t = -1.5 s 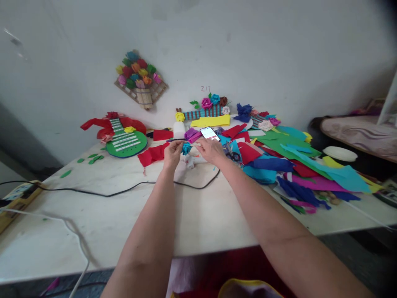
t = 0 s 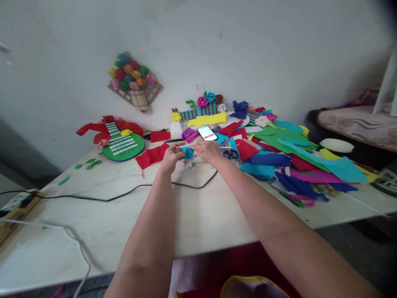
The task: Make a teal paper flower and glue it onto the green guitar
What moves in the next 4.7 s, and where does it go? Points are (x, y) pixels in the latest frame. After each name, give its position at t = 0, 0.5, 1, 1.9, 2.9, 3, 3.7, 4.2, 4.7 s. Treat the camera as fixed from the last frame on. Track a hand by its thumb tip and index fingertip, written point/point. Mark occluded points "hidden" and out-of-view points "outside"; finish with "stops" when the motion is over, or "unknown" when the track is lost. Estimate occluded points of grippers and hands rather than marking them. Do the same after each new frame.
teal paper flower: (187, 152) (188, 154) (187, 154) (183, 153) (179, 148) (179, 148) (182, 146) (185, 146) (188, 148)
thin wooden stick: (207, 147) (206, 148) (205, 147) (210, 148) (202, 142) (201, 141) (199, 145) (199, 147) (201, 144)
left hand: (187, 153)/(184, 144) (188, 153)/(187, 147) (190, 153)/(186, 148) (185, 152)/(182, 147) (178, 147)/(175, 144) (177, 147)/(175, 144) (179, 145)/(178, 142) (182, 145)/(181, 144) (184, 147)/(178, 143)

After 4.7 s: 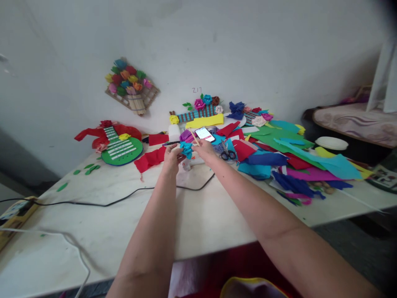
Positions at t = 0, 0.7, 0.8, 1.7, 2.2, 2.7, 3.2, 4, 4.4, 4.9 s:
teal paper flower: (186, 150) (187, 152) (186, 150) (190, 154) (189, 157) (186, 158) stops
left hand: (183, 149)/(176, 145) (186, 153)/(185, 147) (184, 151)/(182, 145) (185, 146)/(187, 150) (188, 151)/(188, 151) (186, 152)/(186, 152) stops
right hand: (192, 148)/(192, 144) (195, 141)/(194, 144) (196, 140)/(195, 146) (193, 148)/(194, 147) (190, 150)/(191, 149) (192, 142)/(190, 148) (191, 149)/(188, 147) stops

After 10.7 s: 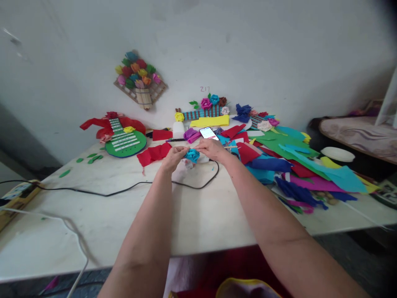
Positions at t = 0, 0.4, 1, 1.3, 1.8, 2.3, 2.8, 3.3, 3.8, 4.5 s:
left hand: (192, 148)/(191, 154) (190, 147)/(190, 153) (191, 149)/(189, 154) (193, 150)/(192, 154) (189, 153)/(188, 154) (188, 152)/(189, 147) (191, 152)/(188, 145) (191, 152)/(188, 145) (192, 152)/(189, 140) (186, 144)/(188, 141)

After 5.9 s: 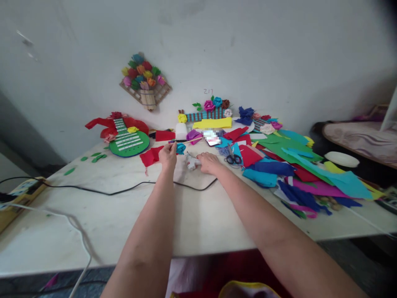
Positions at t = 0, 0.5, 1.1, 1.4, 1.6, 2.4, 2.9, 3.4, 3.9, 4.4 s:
white hot glue gun: (195, 162) (207, 150) (210, 142) (209, 143) (209, 143) (208, 144) (208, 144) (206, 144) (203, 152) (198, 160)
right hand: (201, 166)/(196, 159) (207, 157)/(209, 153) (207, 150)/(210, 152) (203, 151)/(207, 151) (202, 152)/(204, 149) (201, 152)/(202, 147) (201, 152)/(203, 147) (203, 152)/(204, 149) (207, 158)/(205, 150) (206, 161)/(199, 155)

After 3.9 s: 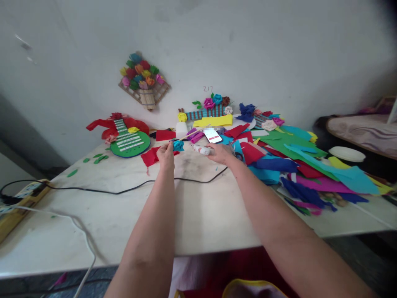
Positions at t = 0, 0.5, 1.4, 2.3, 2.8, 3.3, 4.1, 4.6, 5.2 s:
teal paper flower: (178, 146) (185, 147) (192, 154) (193, 154) (193, 154) (188, 152) (186, 150) (189, 149) (192, 149)
thin wooden stick: (185, 137) (191, 140) (208, 150) (210, 151) (211, 151) (216, 151) (230, 151) hidden hidden
white hot glue gun: (204, 151) (199, 159) stops
left hand: (173, 140)/(174, 143) (180, 141)/(181, 144) (191, 147)/(190, 150) (193, 156)/(191, 148) (193, 154)/(190, 146) (189, 152)/(186, 145) (186, 150)/(183, 144) (187, 150)/(184, 144) (192, 149)/(187, 144)
right hand: (208, 156)/(206, 148) (207, 160)/(200, 154) (203, 152)/(196, 147) (201, 152)/(194, 149) (201, 152)/(194, 149) (202, 151)/(197, 147) (219, 146)/(215, 145) (218, 146)/(217, 146) (196, 147)/(196, 144)

